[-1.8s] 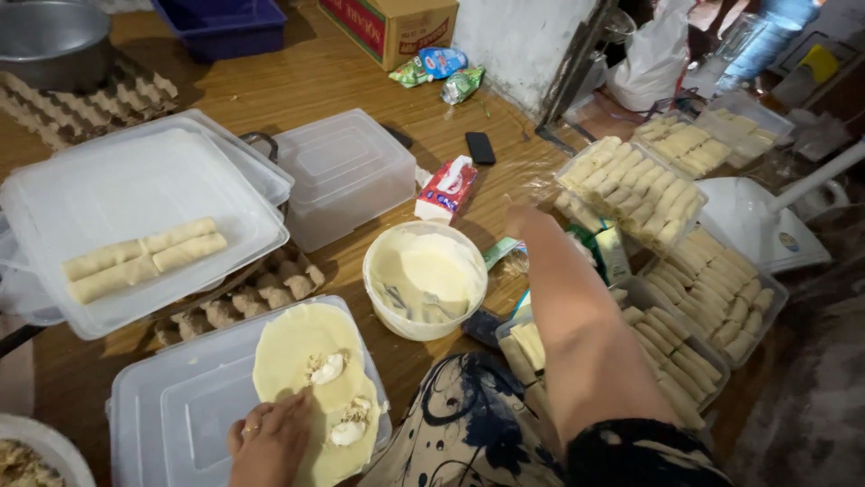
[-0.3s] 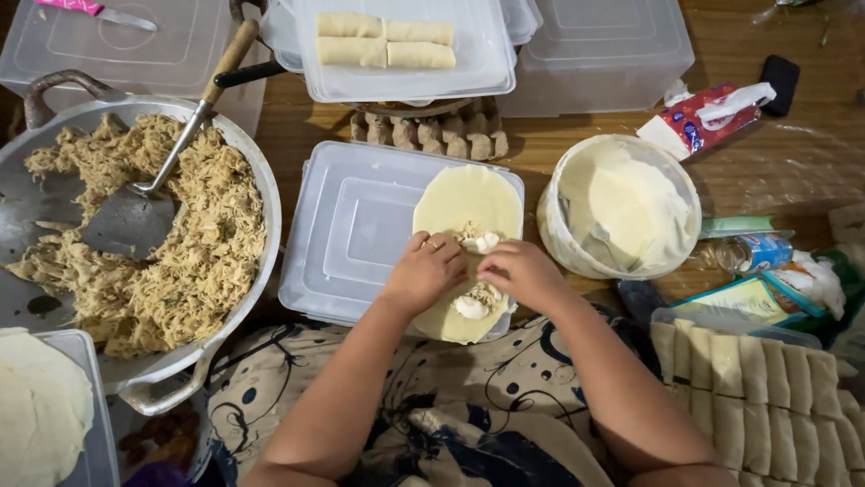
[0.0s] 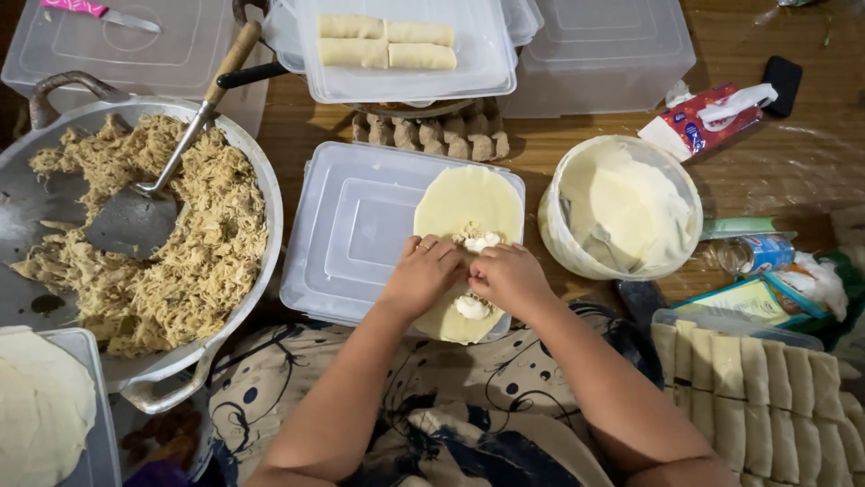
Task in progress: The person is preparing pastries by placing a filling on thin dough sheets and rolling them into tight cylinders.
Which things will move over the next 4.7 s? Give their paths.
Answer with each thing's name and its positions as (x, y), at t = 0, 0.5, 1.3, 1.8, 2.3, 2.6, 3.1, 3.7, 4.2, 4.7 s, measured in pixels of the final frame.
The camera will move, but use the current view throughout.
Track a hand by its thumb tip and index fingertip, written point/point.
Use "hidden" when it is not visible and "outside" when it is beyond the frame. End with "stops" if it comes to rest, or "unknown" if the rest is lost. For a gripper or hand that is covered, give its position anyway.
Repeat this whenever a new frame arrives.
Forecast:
filled dough wrapper: (469, 214) (467, 209) (469, 213) (475, 215) (489, 208) (478, 214) (478, 212) (476, 206) (477, 196) (481, 168)
left hand: (460, 276)/(460, 260) (454, 250)/(452, 243) (440, 252)/(437, 238) (446, 250)/(451, 241) (508, 266)/(498, 231) (458, 234)/(451, 221) (472, 261)/(476, 238) (458, 236)/(462, 218) (459, 204)/(461, 194) (470, 167)/(462, 162)
right hand: (473, 278)/(482, 276) (504, 254)/(503, 249) (470, 254)/(468, 234) (511, 244)/(497, 224) (526, 246)/(524, 242) (506, 245)/(504, 243) (496, 255)/(495, 236) (496, 233)/(490, 217) (499, 212)/(490, 193) (503, 194)/(493, 158)

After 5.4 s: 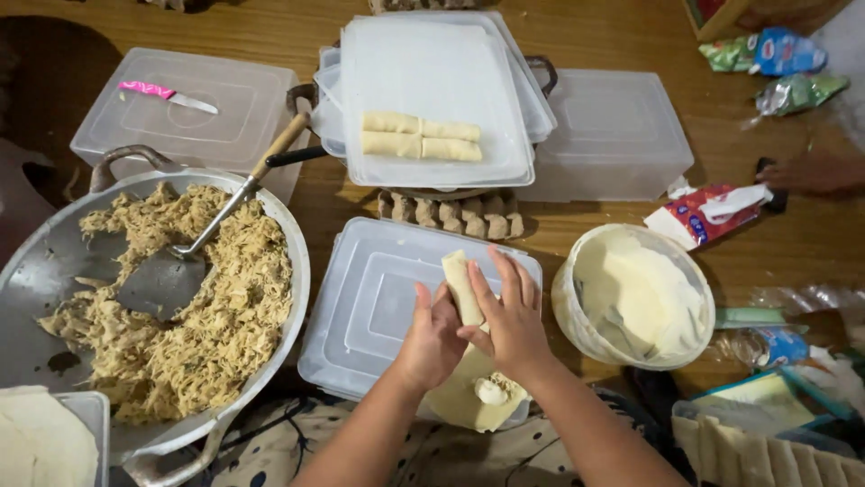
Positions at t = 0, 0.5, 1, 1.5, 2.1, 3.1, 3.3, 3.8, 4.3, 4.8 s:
filled dough wrapper: (462, 288) (518, 171) (521, 133) (493, 125) (488, 151) stops
filled dough wrapper: (478, 392) (478, 392) (478, 392) (478, 392) (483, 359) (481, 347) (481, 348) (477, 349) (490, 346) (492, 342)
left hand: (410, 286)/(477, 274) (451, 296)/(449, 260) (439, 277)/(436, 264) (430, 273)/(428, 262) (470, 431)/(466, 393) (463, 375)/(457, 373) (463, 370)/(453, 370) (441, 403)/(434, 382) (471, 393)/(481, 383) (494, 410)/(491, 370)
right hand: (455, 331)/(471, 263) (512, 195)/(526, 161) (510, 127)/(528, 127) (501, 115)/(520, 116) (527, 377)/(508, 363) (515, 384)/(515, 381) (507, 381)/(505, 383) (490, 391)/(473, 377) (538, 391)/(534, 378) (511, 387)/(510, 383)

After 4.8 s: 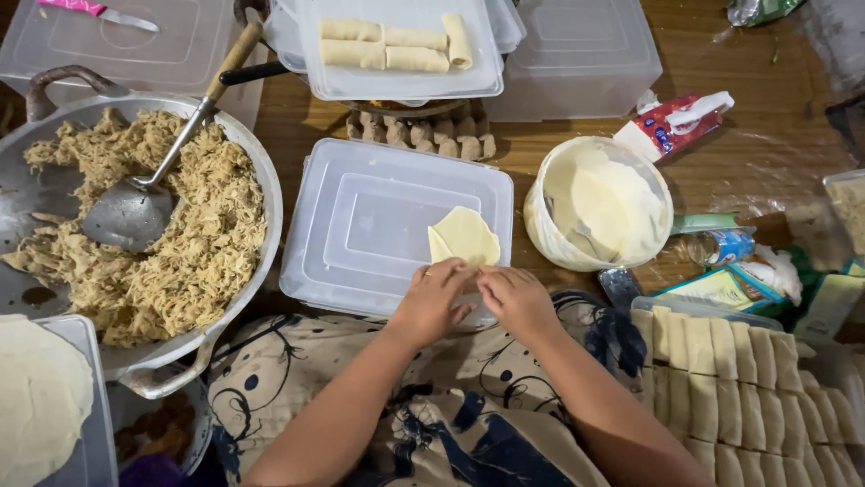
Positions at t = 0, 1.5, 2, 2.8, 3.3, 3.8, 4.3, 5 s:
left hand: (468, 308)/(465, 273) (461, 280)/(450, 255) (452, 301)/(449, 272) (482, 315)/(478, 273) (454, 304)/(456, 281) (452, 267)/(442, 249) (443, 242)/(440, 230) (450, 259)/(452, 241)
right hand: (483, 284)/(483, 280) (490, 268)/(490, 264) (473, 271)/(473, 270) (503, 268)/(485, 247) (477, 297)/(476, 280) (485, 268)/(486, 263) (485, 236)/(479, 233) (483, 259)/(475, 240)

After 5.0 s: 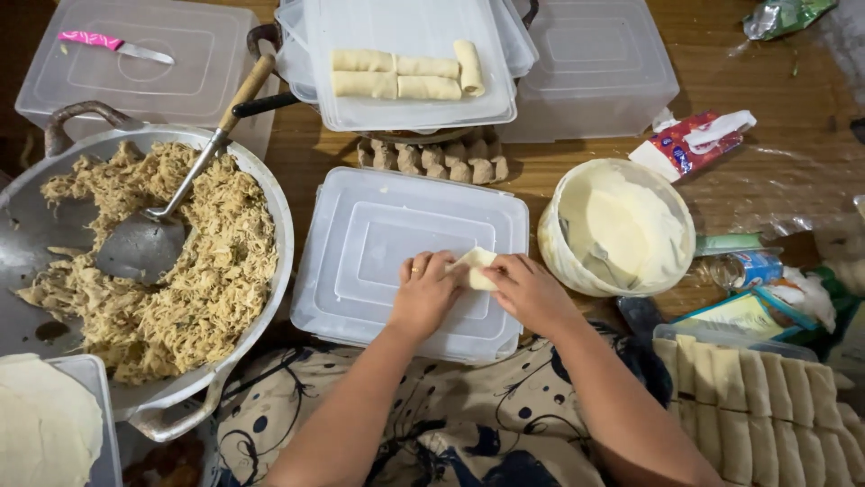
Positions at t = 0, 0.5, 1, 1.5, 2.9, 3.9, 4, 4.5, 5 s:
filled dough wrapper: (476, 269) (486, 262) (490, 284) (437, 255) (450, 258) (527, 65) (517, 65) (508, 79) (508, 79)
left hand: (462, 291)/(464, 272) (464, 259)/(465, 247) (479, 279)/(495, 264) (372, 252)/(439, 233) (386, 249)/(457, 232) (422, 236)/(433, 219) (421, 237)/(432, 219) (423, 237)/(432, 222) (434, 283)/(434, 263)
right hand: (495, 291)/(487, 272) (513, 260)/(502, 252) (488, 269)/(494, 244) (447, 287)/(474, 273) (443, 303)/(454, 234) (526, 63)/(531, 63) (516, 64)/(523, 63) (529, 74)/(532, 72) (718, 396)/(716, 381)

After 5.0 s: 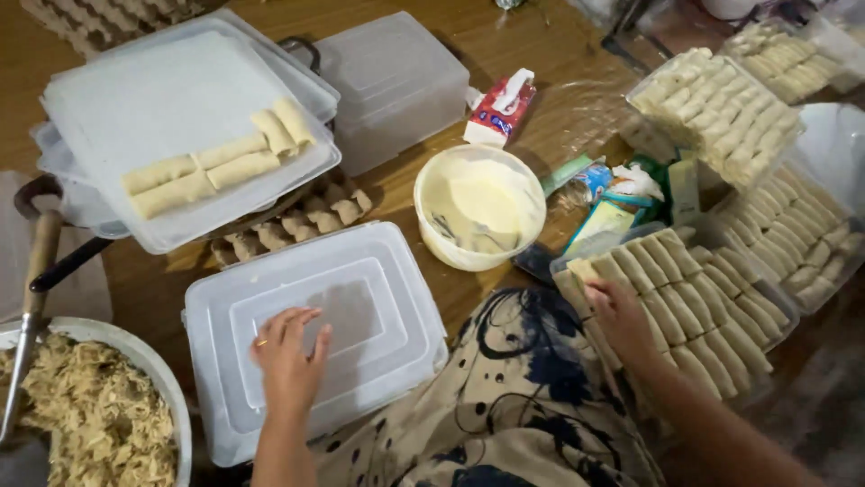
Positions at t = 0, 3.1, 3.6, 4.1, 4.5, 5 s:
thin round dough sheet: hidden hidden hidden outside outside (371, 419)
right hand: (593, 295)/(586, 284) (427, 374)/(398, 364) (425, 351)/(395, 333) (409, 372)/(378, 335) outside (409, 405)/(412, 397)

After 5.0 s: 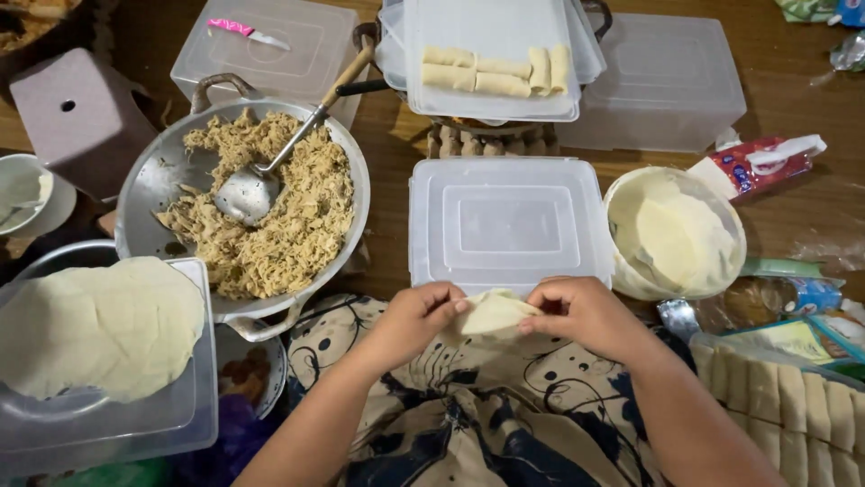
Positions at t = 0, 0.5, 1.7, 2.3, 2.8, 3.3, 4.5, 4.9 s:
thin round dough sheet: (495, 314) (522, 262) (481, 207) (485, 208) (485, 225) stops
pinch of shredded filling: hidden hidden hidden (331, 211) (435, 203) (495, 246) (484, 232) (486, 238)
left hand: (461, 305)/(464, 312) (487, 232)/(487, 239) (490, 228)/(488, 211) (496, 234)/(496, 221) (454, 226)/(456, 228) (484, 250)/(486, 231) (471, 217)/(467, 214) (324, 222)/(323, 222)
right hand: (525, 329)/(529, 326) (550, 248)/(544, 243) (329, 244)/(317, 225) (314, 216)/(314, 202) (432, 202)/(431, 189) (498, 252)/(496, 231) (511, 207)/(508, 199) (504, 240)/(502, 236)

